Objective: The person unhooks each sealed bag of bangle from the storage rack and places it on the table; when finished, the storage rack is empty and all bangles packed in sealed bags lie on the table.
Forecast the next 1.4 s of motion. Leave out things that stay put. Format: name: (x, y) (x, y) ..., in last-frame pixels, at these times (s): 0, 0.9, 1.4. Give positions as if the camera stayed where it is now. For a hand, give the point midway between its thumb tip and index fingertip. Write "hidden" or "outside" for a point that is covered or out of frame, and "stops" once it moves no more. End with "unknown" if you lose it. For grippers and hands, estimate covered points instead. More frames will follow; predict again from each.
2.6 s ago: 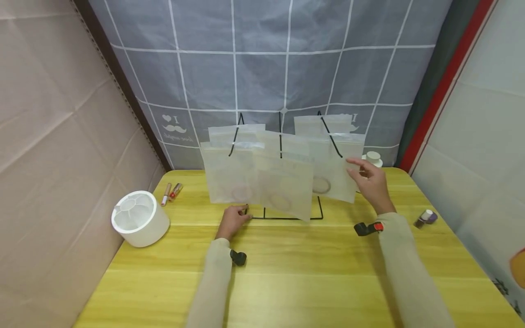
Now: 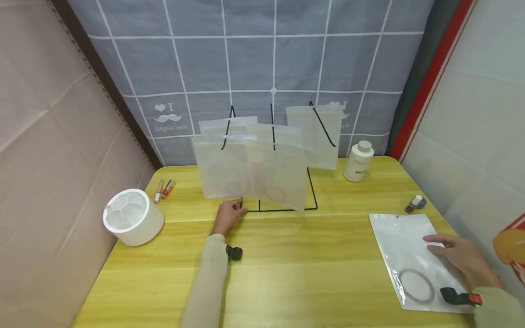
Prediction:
right hand: (428, 244) (407, 202) (346, 146)

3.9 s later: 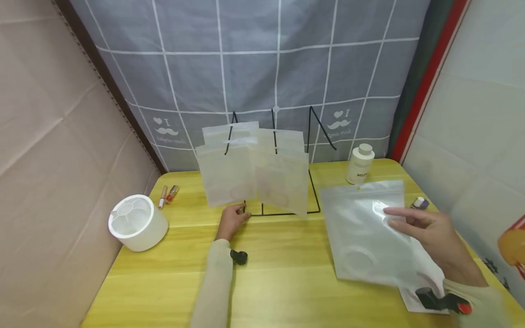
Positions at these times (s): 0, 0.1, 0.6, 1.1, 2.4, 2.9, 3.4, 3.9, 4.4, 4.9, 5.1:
sealed bag with pale bangle: (369, 235) (370, 252) (364, 265) (362, 260) (356, 274) stops
sealed bag with pinkish bangle: (281, 181) (281, 181) (281, 181) (281, 181) (281, 181) (282, 181) (287, 187) (299, 214) (319, 259) stops
right hand: (388, 217) (385, 229) (377, 245) (375, 240) (303, 178) (299, 175) (301, 182) (325, 210) (329, 233) (332, 237) (333, 237)

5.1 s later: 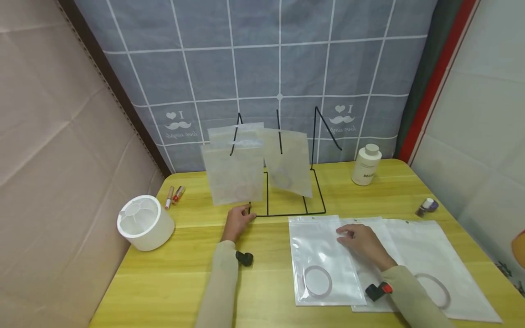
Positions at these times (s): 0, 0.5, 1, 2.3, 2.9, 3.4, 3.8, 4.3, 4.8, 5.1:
sealed bag with gray-blue bangle: (287, 161) (287, 161) (287, 162) (300, 190) (295, 249) (278, 260) stops
right hand: (339, 238) (322, 188) (299, 161) (317, 187) (311, 229) (294, 244) (291, 245) (301, 230) (323, 207) (323, 208)

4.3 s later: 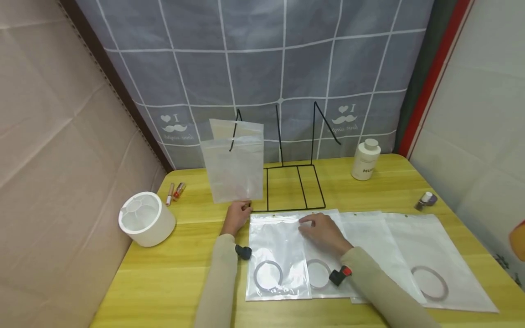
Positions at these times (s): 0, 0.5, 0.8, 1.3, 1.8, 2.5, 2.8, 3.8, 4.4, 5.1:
sealed bag with pink bangle: (233, 170) (233, 170) (233, 170) (233, 170) (236, 172) (232, 186) (228, 201) (236, 260) (237, 262) (241, 263)
sealed bag with lavender bangle: (237, 129) (237, 129) (237, 129) (237, 129) (237, 129) (237, 129) (237, 129) (237, 129) (237, 129) (243, 151)
left hand: (251, 206) (251, 205) (246, 206) (207, 168) (216, 167) (208, 179) (203, 193) (219, 244) (218, 241) (221, 155)
right hand: (301, 226) (323, 203) stops

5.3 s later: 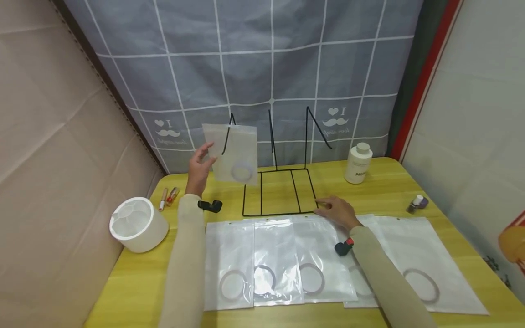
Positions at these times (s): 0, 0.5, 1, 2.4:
sealed bag with lavender bangle: (231, 154) (229, 153) (210, 176) (190, 264)
left hand: (213, 149) (214, 152) (208, 164) (182, 233)

